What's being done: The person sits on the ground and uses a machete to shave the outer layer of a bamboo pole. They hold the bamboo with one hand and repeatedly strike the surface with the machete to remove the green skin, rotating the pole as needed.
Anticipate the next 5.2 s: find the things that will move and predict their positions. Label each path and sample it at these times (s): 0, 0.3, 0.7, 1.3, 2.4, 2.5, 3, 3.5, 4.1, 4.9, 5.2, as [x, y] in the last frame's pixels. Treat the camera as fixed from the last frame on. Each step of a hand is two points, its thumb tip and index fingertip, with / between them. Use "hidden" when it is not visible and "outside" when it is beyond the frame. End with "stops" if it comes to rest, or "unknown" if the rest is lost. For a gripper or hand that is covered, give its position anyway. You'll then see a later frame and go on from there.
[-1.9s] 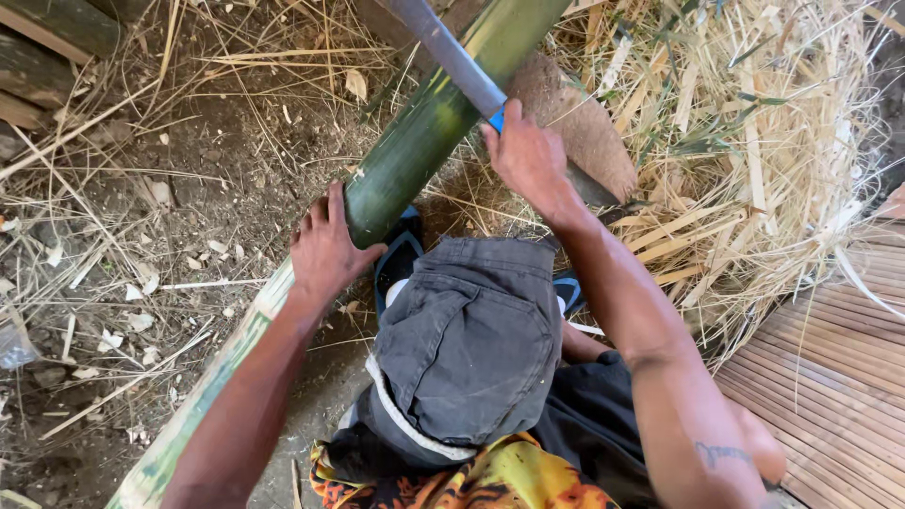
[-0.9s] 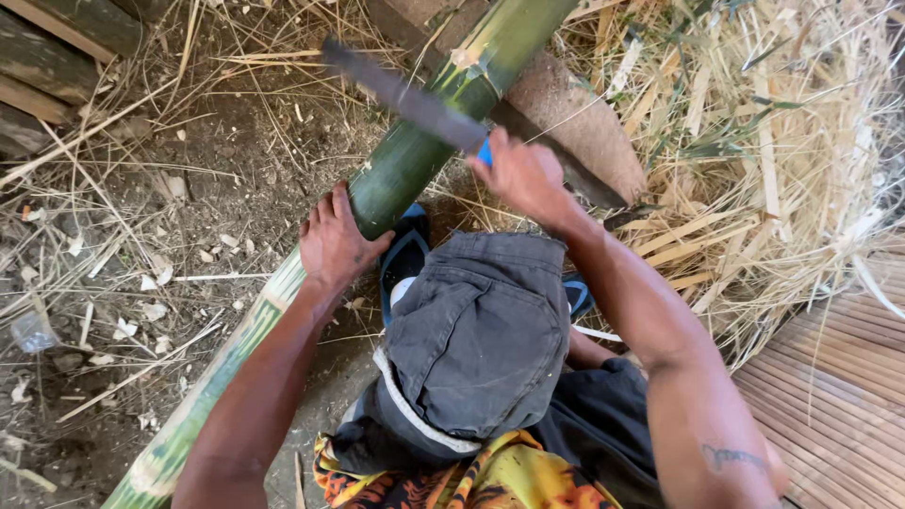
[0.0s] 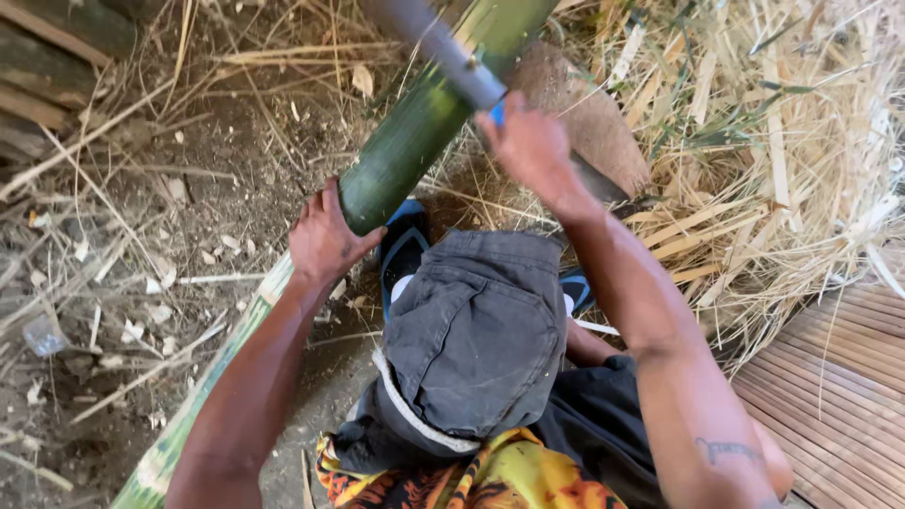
machete with blue handle: [460, 68] [477, 59] [448, 92] [499, 54] [549, 30] [482, 62] [413, 125] [407, 151] [403, 163] [482, 83] [403, 174]
left hand: [382, 234]/[325, 178] [380, 233]/[325, 177] [368, 240]/[332, 194] [395, 228]/[340, 159] [396, 228]/[339, 165] [395, 227]/[338, 166] [391, 230]/[333, 162] [390, 230]/[334, 168] [385, 228]/[337, 165] [390, 234]/[347, 168] [390, 235]/[346, 171]
right hand: [478, 115]/[511, 116] [492, 103]/[519, 114] [482, 150]/[515, 141] [512, 115]/[541, 103] [552, 60]/[576, 77] [494, 106]/[530, 105] [457, 168]/[486, 158] [461, 176]/[491, 161] [456, 188]/[487, 169] [500, 133]/[531, 133] [451, 200]/[477, 172]

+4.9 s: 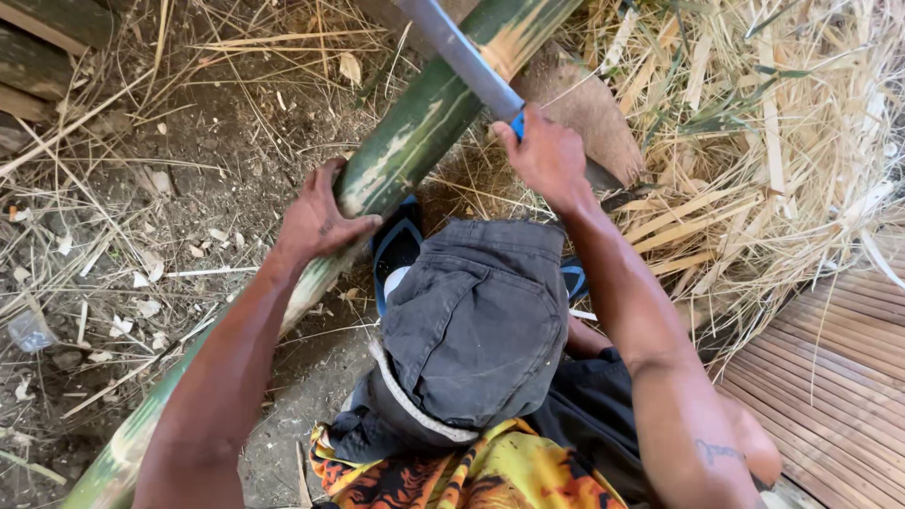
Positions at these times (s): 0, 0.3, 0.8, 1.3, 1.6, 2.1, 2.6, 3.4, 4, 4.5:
machete with blue handle: [475, 71] [396, 164] [443, 103] [402, 172] [428, 117] [532, 37] [422, 129] [407, 130] [503, 48] [437, 114]
right hand: [494, 122]/[526, 121] [445, 191]/[471, 161] [488, 147]/[521, 138] [452, 181]/[483, 161] [469, 157]/[500, 142] [535, 81]/[567, 83] [468, 158]/[493, 146] [452, 175]/[485, 157] [523, 101]/[540, 117] [481, 143]/[513, 137]

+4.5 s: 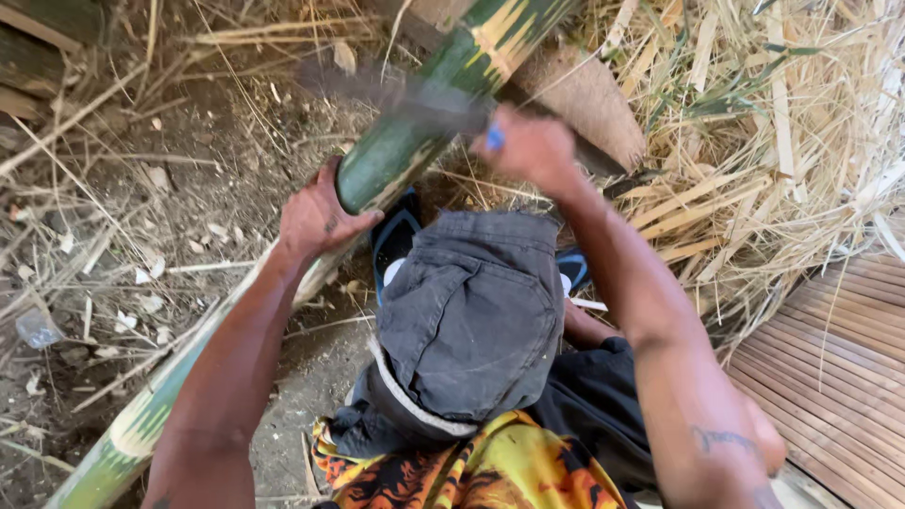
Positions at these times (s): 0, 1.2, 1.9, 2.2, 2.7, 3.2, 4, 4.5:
green bamboo pole: [362, 184] [367, 151] [352, 168] [354, 171] [358, 166] [353, 162] [344, 163] [346, 158]
machete with blue handle: [431, 106] [461, 35] [475, 26] [396, 115] [447, 80] [461, 35] [411, 80] [453, 44]
left hand: [378, 216]/[332, 154] [387, 194]/[336, 115] [370, 201]/[321, 142] [374, 199]/[322, 140] [378, 200]/[321, 140] [374, 199]/[321, 137] [365, 201]/[320, 138] [363, 192]/[318, 129]
right hand: [476, 135]/[509, 128] [460, 95]/[498, 68] [474, 95]/[512, 89] [454, 143]/[493, 123] [490, 117]/[526, 102] [491, 88]/[523, 89] [454, 132]/[489, 120] [491, 106]/[523, 109]

